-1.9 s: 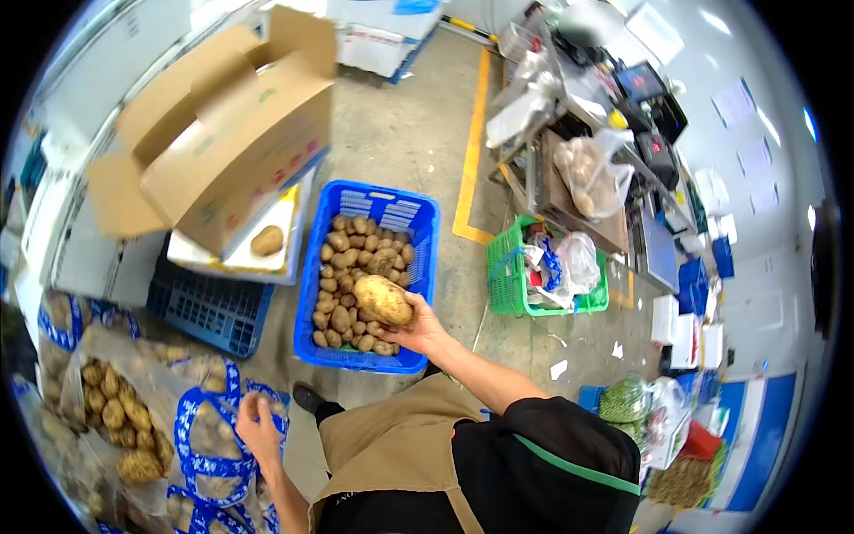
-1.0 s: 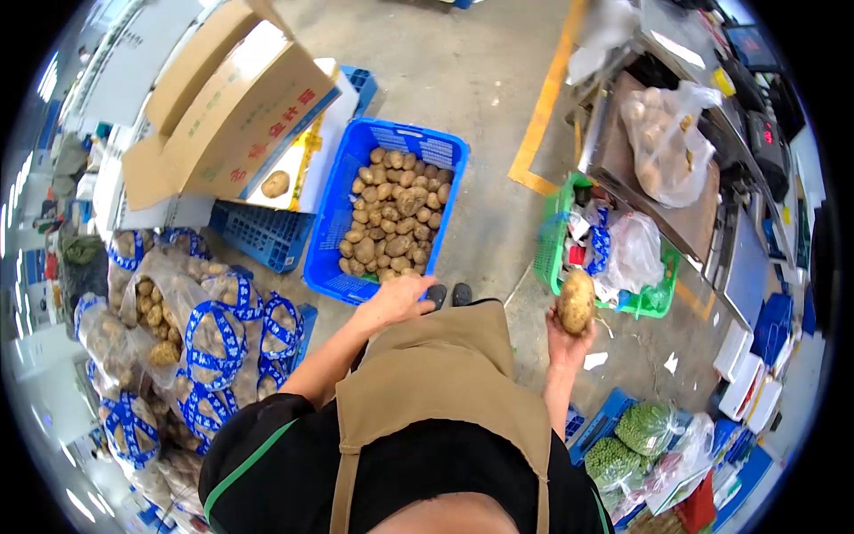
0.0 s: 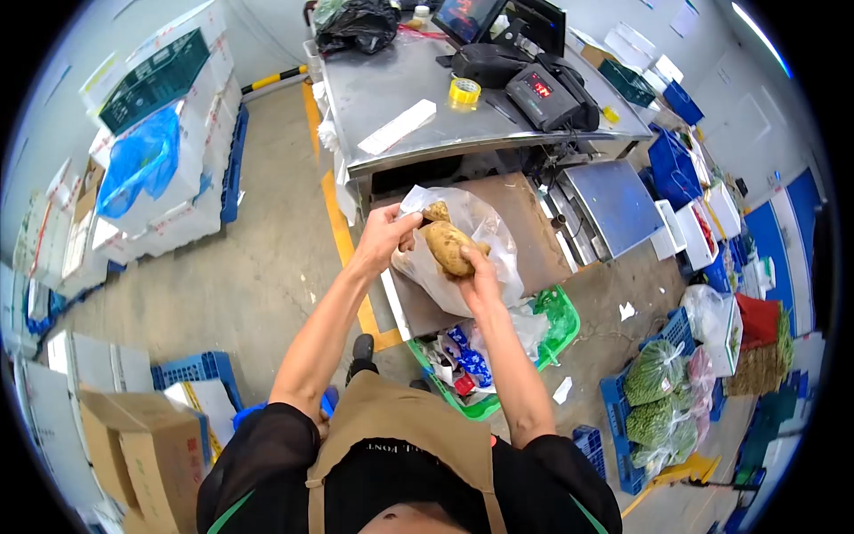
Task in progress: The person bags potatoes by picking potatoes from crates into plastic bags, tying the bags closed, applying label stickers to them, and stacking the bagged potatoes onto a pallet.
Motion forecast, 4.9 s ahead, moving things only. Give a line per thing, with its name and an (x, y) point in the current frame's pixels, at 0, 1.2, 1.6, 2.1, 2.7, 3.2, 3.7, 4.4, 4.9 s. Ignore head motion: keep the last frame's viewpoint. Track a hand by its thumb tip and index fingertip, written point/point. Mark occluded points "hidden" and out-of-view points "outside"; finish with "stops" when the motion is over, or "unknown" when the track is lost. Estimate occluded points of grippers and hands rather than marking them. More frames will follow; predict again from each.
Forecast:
large yellow potato: (450, 248) (490, 256) (490, 256) hidden hidden hidden hidden hidden hidden
clear plastic bag of potatoes: (456, 251) (456, 244) (458, 244) (452, 233) (451, 249) (448, 231) (446, 242) (454, 247) (454, 247)
strip of red-bordered labels: (398, 127) (398, 127) (398, 127) (398, 127) (398, 127) (398, 127) (398, 127) (405, 119) (427, 159)
left hand: (419, 212)/(421, 218) (410, 225)/(430, 217) (458, 245)/(465, 235) (454, 185)/(453, 190) (440, 173)/(444, 176) (460, 158)/(474, 166) (477, 169)/(479, 171) (389, 138)/(377, 123) (429, 151)/(437, 149)
right hand: (466, 251)/(462, 242) (503, 275)/(552, 261) (499, 256)/(497, 252) (495, 174)/(481, 188) (484, 231)/(488, 247) (527, 182)/(509, 177) (475, 217)/(474, 229) (471, 184)/(476, 175) (438, 140)/(442, 133)

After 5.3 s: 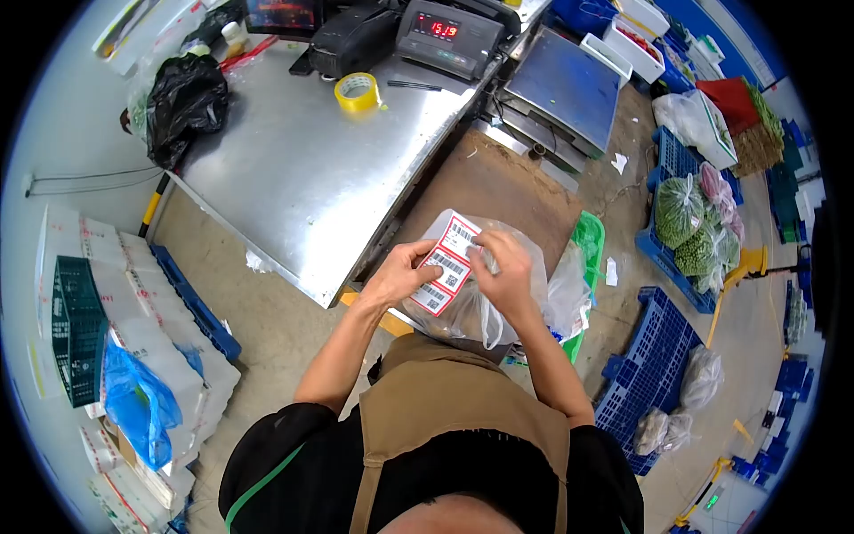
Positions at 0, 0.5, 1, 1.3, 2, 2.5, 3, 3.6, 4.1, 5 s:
clear plastic bag of potatoes: (480, 283) (480, 283) (480, 283) (480, 283) (480, 283) (507, 290) (599, 387) (667, 407) (685, 402) hidden
strip of red-bordered labels: (444, 264) (448, 291) (443, 277) (317, 209) (311, 198) stops
single red-bordered label sticker: (460, 235) (456, 271) (517, 247) (585, 252) (514, 268) (516, 266) (599, 344) (676, 411) (685, 417) hidden
left hand: (441, 274)/(451, 252) (459, 286)/(466, 276) (439, 280)/(446, 271) (313, 205)/(304, 190) (502, 299)/(485, 255) (525, 287)/(530, 284) (680, 375)/(669, 392) (708, 410)/(707, 412) (687, 408)/(690, 406) (474, 430)/(472, 424)
right hand: (472, 251)/(477, 242) (471, 273)/(475, 268) (542, 251)/(537, 251) (588, 261)/(591, 260) (524, 302)/(527, 283) (580, 385)/(585, 370) (610, 394)/(617, 378) (689, 398)/(689, 398) (681, 402)/(685, 399) (605, 386)/(602, 390)

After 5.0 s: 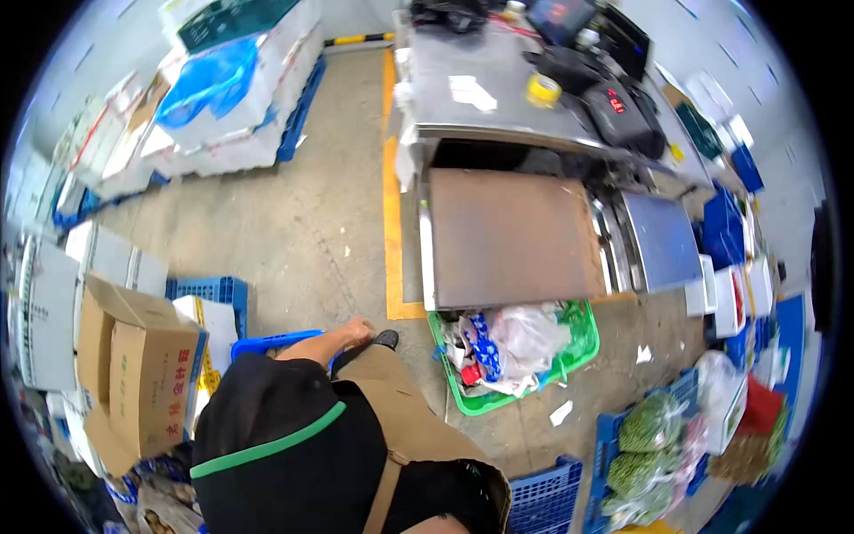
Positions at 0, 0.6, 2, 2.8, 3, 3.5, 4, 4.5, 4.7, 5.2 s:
empty translucent plastic bag: hidden hidden (408, 114) (401, 77) (402, 70) (384, 70) (385, 88) (363, 76) (360, 73) (340, 50)
left hand: (371, 336)/(374, 334) (310, 278)/(313, 277) (408, 106)/(417, 105) (388, 82)/(384, 77) (390, 76)/(387, 70) (372, 80)/(373, 81) (365, 91)/(366, 92) (385, 59)/(386, 76) (377, 56)/(377, 69) (297, 66)/(292, 59)
right hand: (481, 460)/(477, 460) (434, 278)/(435, 280) (372, 203)/(367, 209) (369, 153)/(372, 161) (370, 148)/(369, 159) (386, 83)/(390, 95) (393, 92)/(392, 96) (376, 103)/(374, 107) (374, 109)/(372, 113) (364, 73)/(364, 85)

